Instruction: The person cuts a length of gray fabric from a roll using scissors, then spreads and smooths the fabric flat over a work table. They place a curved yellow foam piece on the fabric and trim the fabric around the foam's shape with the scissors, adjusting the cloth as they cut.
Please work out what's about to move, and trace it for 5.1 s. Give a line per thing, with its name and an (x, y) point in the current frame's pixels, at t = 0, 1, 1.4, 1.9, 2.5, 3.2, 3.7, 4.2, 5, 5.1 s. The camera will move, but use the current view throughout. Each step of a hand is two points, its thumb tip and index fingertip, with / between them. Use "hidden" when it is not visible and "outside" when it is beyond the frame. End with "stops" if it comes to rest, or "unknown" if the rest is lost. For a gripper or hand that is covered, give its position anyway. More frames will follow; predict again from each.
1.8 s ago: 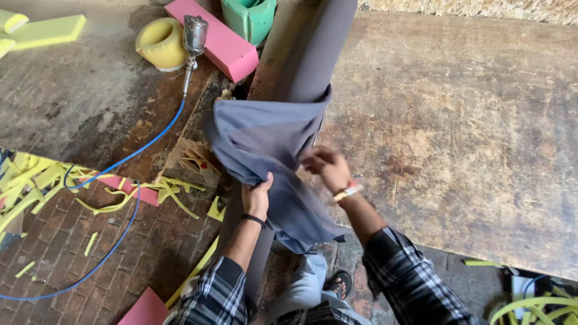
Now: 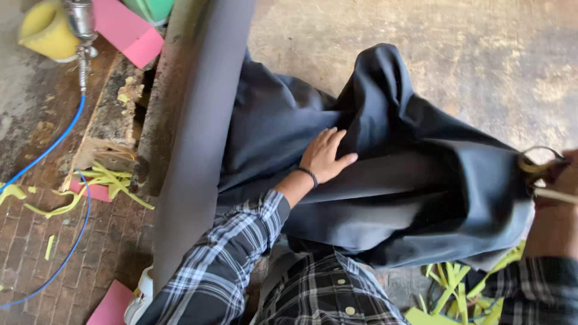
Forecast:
gray fabric roll: (203, 122) (203, 122) (203, 122) (203, 122) (203, 122) (203, 122) (203, 122) (203, 122) (200, 84) (196, 87)
gray fabric sheet: (379, 167) (308, 144) (308, 144) (308, 144) (330, 159) (411, 83) (392, 96) (392, 96) (331, 100) (331, 102)
large metal scissors: hidden (99, 125) outside (179, 109) (337, 135) outside outside (350, 12) outside outside
left hand: (355, 156)/(346, 130) (268, 158)/(267, 157) (211, 154)/(207, 149) (281, 162)/(277, 157) (312, 178)/(306, 175) (281, 101)/(270, 94) (317, 110)/(309, 108) (308, 121)/(303, 108) (216, 125)/(198, 102) (204, 123)/(179, 102)

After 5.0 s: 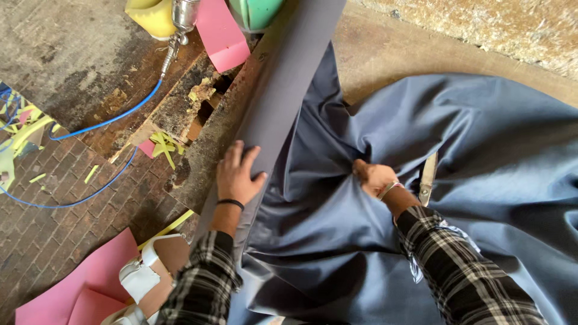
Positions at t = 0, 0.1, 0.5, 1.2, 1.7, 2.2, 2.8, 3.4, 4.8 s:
gray fabric roll: (266, 126) (262, 127) (295, 145) (280, 145) (251, 153) (289, 168) (273, 168) (208, 163) (239, 142)
gray fabric sheet: (397, 199) (396, 200) (415, 206) (415, 201) (380, 208) (436, 218) (408, 214) (371, 182) (428, 245)
left hand: (265, 174)/(258, 146) (255, 167)/(240, 139) (280, 166)/(260, 145) (266, 176)/(251, 136) (251, 178)/(224, 140) (256, 172)/(253, 164) (260, 190)/(259, 159) (241, 197)/(219, 155) (236, 182)/(211, 149)
right hand: (357, 172)/(359, 168) (374, 172)/(385, 167) (575, 252)/outside (350, 240)/(358, 198) (343, 193)/(349, 198) (530, 178)/(551, 205) (348, 235)/(346, 188) (340, 209)/(327, 200) (480, 266)/(525, 266)

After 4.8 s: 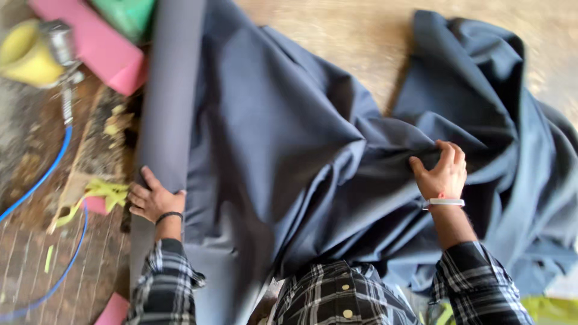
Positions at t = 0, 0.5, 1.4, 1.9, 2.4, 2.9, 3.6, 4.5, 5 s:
gray fabric roll: (165, 144) (155, 34) stops
gray fabric sheet: (370, 162) (383, 162) (387, 170) (385, 163) (377, 161) (383, 166) (359, 183) (346, 186) (378, 189)
large metal scissors: hidden hidden hidden hidden (442, 155) (423, 150) (509, 260) (518, 282) outside
left hand: (187, 186)/(146, 165) (340, 197)/(320, 150) (254, 123)/(257, 122) (337, 182)/(339, 163) (144, 160)/(125, 156) (349, 234)/(347, 186) (170, 146)/(170, 141) (362, 265)/(373, 246) (324, 265)/(325, 252)
right hand: (411, 158)/(440, 142) (372, 184)/(376, 166) (397, 144)/(399, 126) (420, 183)/(437, 169) (364, 184)/(361, 165) (403, 161)/(405, 162) (475, 265)/(481, 261) (489, 300)/(490, 301) unknown

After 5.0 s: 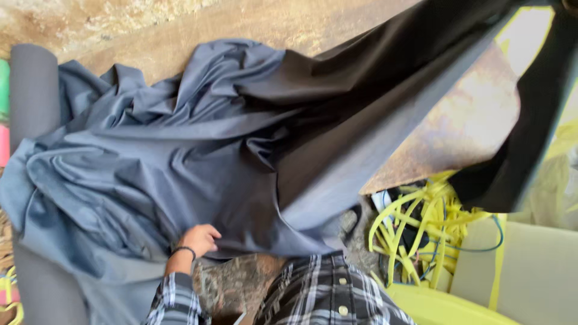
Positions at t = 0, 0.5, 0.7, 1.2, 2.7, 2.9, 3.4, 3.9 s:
gray fabric sheet: (235, 162) (285, 109) (284, 111) (297, 109) (288, 118) (278, 126) (287, 122) (305, 120)
large metal scissors: (416, 94) outside (481, 19) (456, 23) (428, 99) (434, 102) (449, 107) (482, 170)
left hand: (217, 245)/(218, 234) (287, 142)/(288, 136) (298, 110)/(298, 101) (279, 85)/(276, 81) (250, 189)/(225, 219) (229, 223)/(221, 257) (216, 250)/(207, 272) unknown

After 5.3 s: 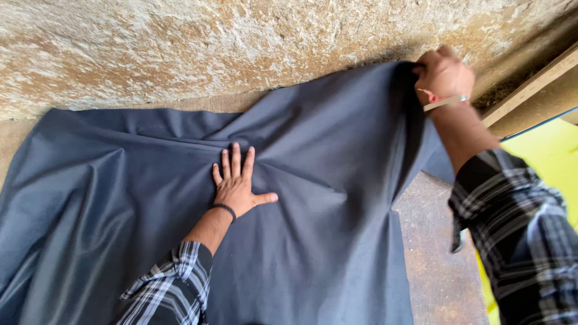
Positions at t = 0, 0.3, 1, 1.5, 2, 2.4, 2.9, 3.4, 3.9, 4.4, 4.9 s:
gray fabric sheet: (253, 212) (250, 217) (256, 223) (254, 214) (245, 209) (256, 198) (227, 217) (152, 248) (110, 252) (99, 222) (89, 231)
left hand: (273, 197)/(251, 148) (259, 182)/(247, 157) (328, 204)/(318, 170) (330, 212)/(324, 193) (330, 210)/(327, 195) (343, 156)/(336, 125) (244, 195)/(234, 171) (140, 298)/(119, 275) outside outside outside
right hand: (423, 74)/(424, 69) (441, 131)/(460, 113) (455, 170)/(462, 170) (502, 199)/(511, 188) (407, 116)/(405, 100) (386, 120)/(393, 92) (332, 169)/(347, 135) (229, 205)/(233, 170) (102, 239)/(119, 185) (106, 251)/(123, 194) (107, 254)/(123, 194)

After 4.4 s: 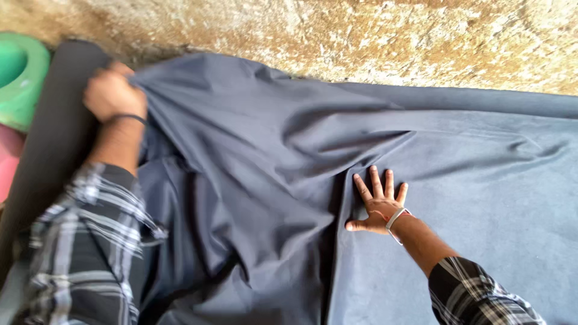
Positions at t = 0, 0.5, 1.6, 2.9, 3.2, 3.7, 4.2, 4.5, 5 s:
gray fabric sheet: (316, 199) (316, 206) (360, 294) (343, 296) (320, 198) (320, 198) (398, 287) (413, 293) (406, 261)
left hand: (133, 82)/(131, 73) (224, 137)/(203, 109) outside/(183, 323) outside outside outside outside outside outside/(437, 319)
right hand: (346, 230)/(356, 176) (346, 232)/(355, 176) outside outside outside outside outside outside outside

